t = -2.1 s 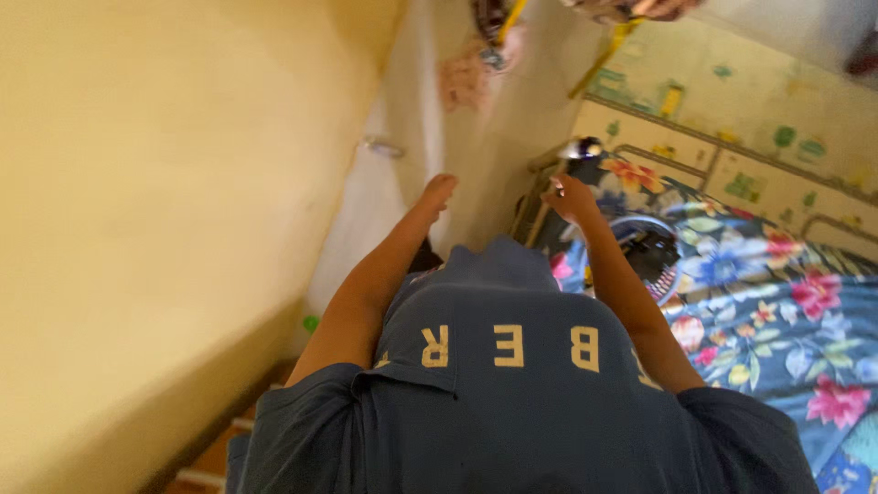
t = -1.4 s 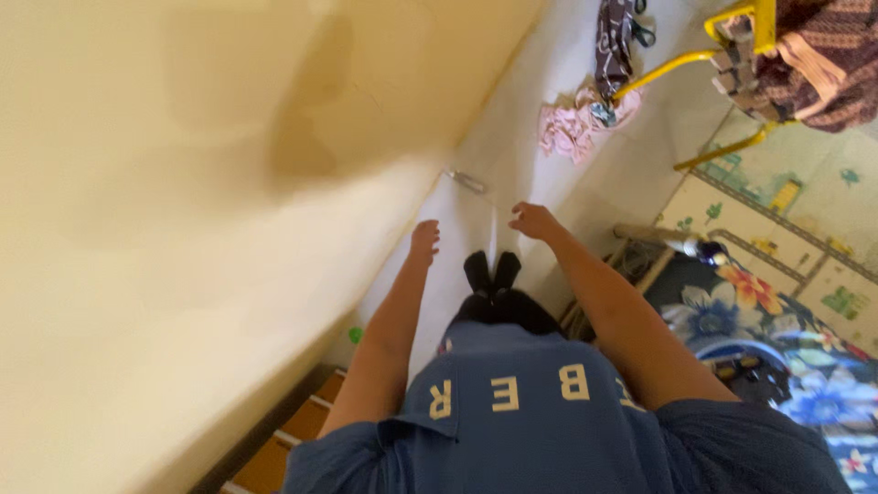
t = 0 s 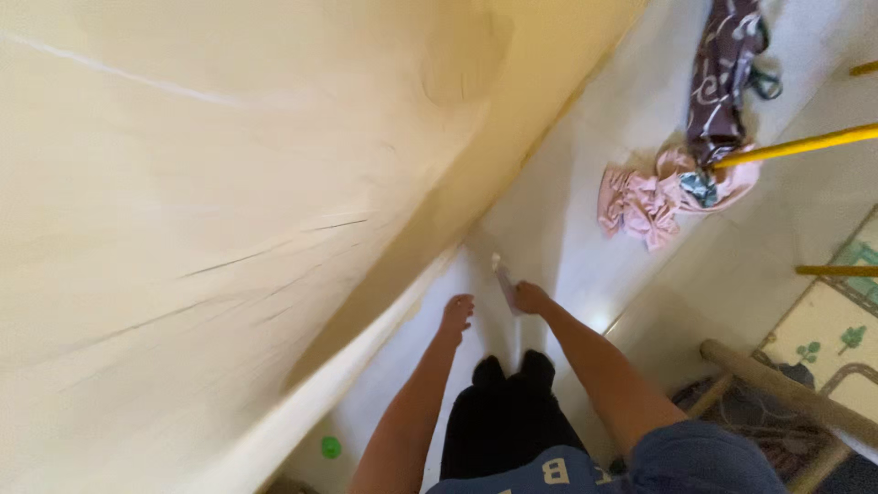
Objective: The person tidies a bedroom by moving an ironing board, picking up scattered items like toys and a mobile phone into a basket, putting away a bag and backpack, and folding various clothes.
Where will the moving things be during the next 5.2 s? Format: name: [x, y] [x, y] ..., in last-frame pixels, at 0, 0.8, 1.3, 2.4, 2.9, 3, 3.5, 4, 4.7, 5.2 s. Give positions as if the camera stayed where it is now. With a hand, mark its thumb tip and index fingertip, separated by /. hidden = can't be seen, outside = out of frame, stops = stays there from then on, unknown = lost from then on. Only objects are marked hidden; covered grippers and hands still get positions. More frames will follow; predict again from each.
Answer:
clear plastic bottle with white cap: [506, 284] outside outside hidden hidden hidden hidden hidden hidden hidden
left hand: [475, 292]/[475, 293] outside outside unknown
right hand: [495, 296]/[506, 290] outside outside unknown

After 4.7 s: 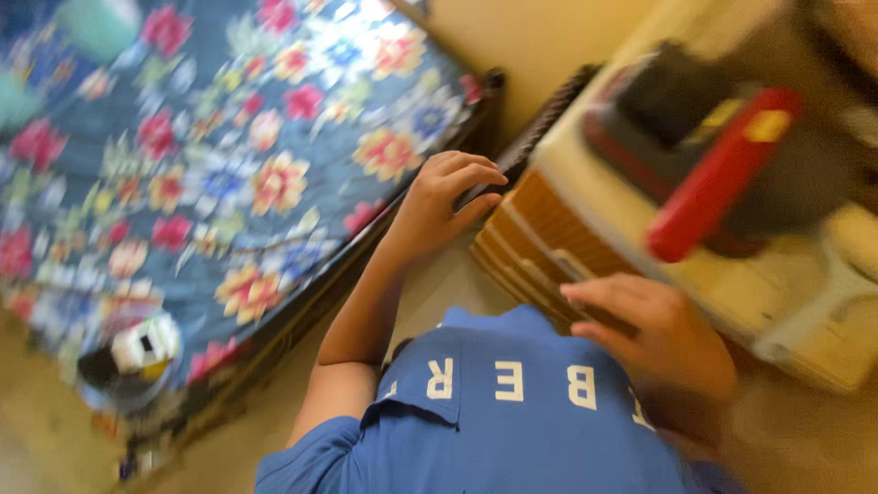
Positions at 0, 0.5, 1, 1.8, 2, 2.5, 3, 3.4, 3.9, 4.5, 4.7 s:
blue plastic basket of toys: [126, 368] [126, 368] [126, 368] [126, 368] [126, 368] [126, 368] [118, 355] [116, 361] [146, 361] [254, 377] [321, 397]
left hand: [493, 204]/[495, 182] [241, 379]/[202, 358] outside outside outside [58, 465]/[58, 457] [85, 388]/[75, 386] [85, 385]/[78, 375] [108, 373]/[107, 357] [206, 358]/[212, 341] [264, 363]/[274, 347]
right hand: [576, 335]/[570, 292] [282, 345]/[252, 324] [142, 491]/[123, 490] outside outside [92, 358]/[92, 350] [158, 331]/[160, 336] [155, 339]/[157, 342] [184, 373]/[195, 366] [289, 454]/[305, 423] [363, 491]/[385, 454]

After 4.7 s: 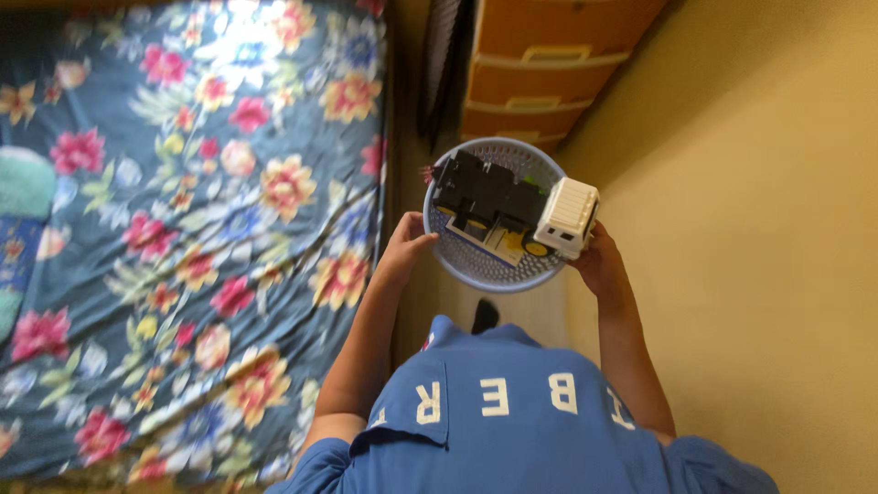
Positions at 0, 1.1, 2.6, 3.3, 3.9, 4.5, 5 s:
blue plastic basket of toys: [499, 214] outside outside hidden hidden hidden hidden
left hand: [435, 237]/[430, 224] outside outside outside [490, 331]/[465, 356] outside outside
right hand: [588, 239]/[576, 214] outside outside outside [493, 282]/[458, 301] outside outside

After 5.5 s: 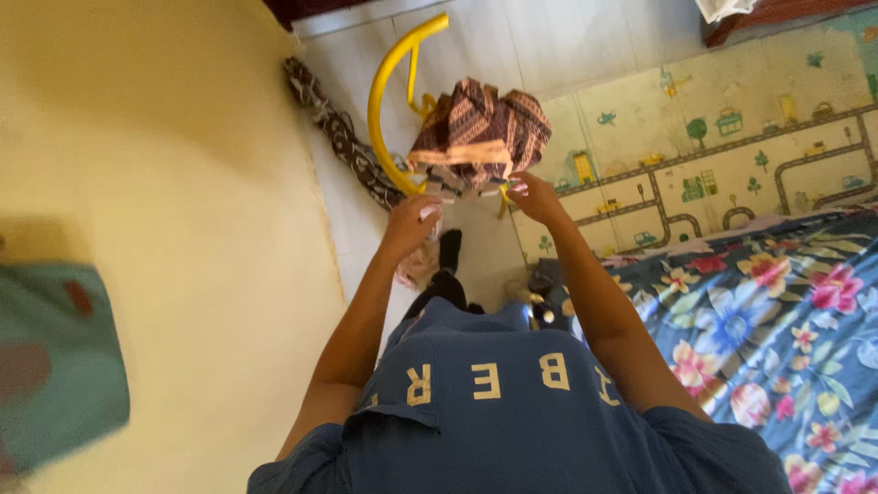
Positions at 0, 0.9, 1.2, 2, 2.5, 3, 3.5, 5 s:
brown patterned cloth: [480, 133] [481, 131] [500, 125] [787, 325] [759, 308] hidden hidden hidden
small yellow chair with slatted seat: [450, 158] [450, 158] [450, 158] [450, 158] [450, 158] [457, 150] [459, 143] [581, 2]
left hand: [438, 214]/[437, 202] [440, 140]/[439, 130] [473, 122]/[470, 99] [683, 240]/[722, 223] [558, 138]/[560, 113] [389, 129]/[369, 120] [400, 136]/[383, 149] outside
right hand: [509, 190]/[512, 173] [473, 125]/[479, 132] [521, 103]/[530, 119] [847, 345]/[840, 374] [652, 149]/[659, 148] [448, 46]/[446, 52] [373, 19]/[377, 30] outside

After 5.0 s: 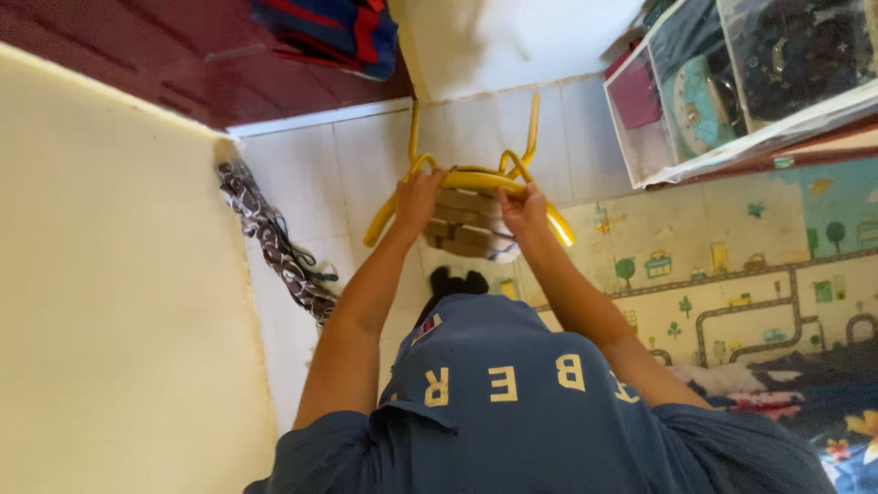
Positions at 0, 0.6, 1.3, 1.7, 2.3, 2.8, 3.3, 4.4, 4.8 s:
small yellow chair with slatted seat: [471, 209] [524, 178] [550, 118] [550, 110] [592, 77] [592, 58] stops
clear hanging bag organizer: [741, 85] [741, 85] [741, 85] [741, 85] [741, 85] [832, 75] [830, 54] [757, 51] [757, 51]
left hand: [433, 184]/[445, 170] [504, 126]/[513, 106] [523, 49]/[524, 17] [498, 51]/[485, 36] [526, 35]/[510, 25] outside outside [511, 60]/[481, 36] [397, 99]/[376, 95]
right hand: [530, 179]/[515, 172] [597, 117]/[576, 113] [604, 6]/[588, 11] [620, 24]/[613, 22] outside [743, 113]/[803, 123] [749, 77]/[770, 71] [572, 52]/[584, 19] [440, 31]/[434, 8]

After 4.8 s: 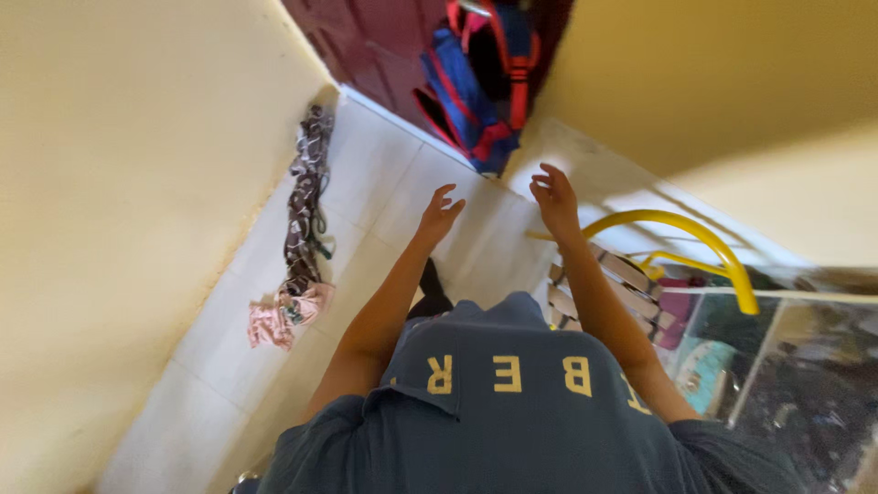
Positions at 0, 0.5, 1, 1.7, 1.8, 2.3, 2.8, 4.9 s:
blue and red capybara backpack: [475, 89] [471, 85] [419, 83] [311, 60] [284, 51] [106, 15] outside outside
left hand: [465, 204]/[453, 185] [391, 151]/[393, 145] [360, 168]/[352, 149] [277, 88]/[252, 75] [248, 77]/[224, 68] [38, 3]/outside outside outside
right hand: [534, 186]/[544, 165] [506, 70]/[549, 47] [399, 31]/outside outside outside [187, 6]/outside outside outside

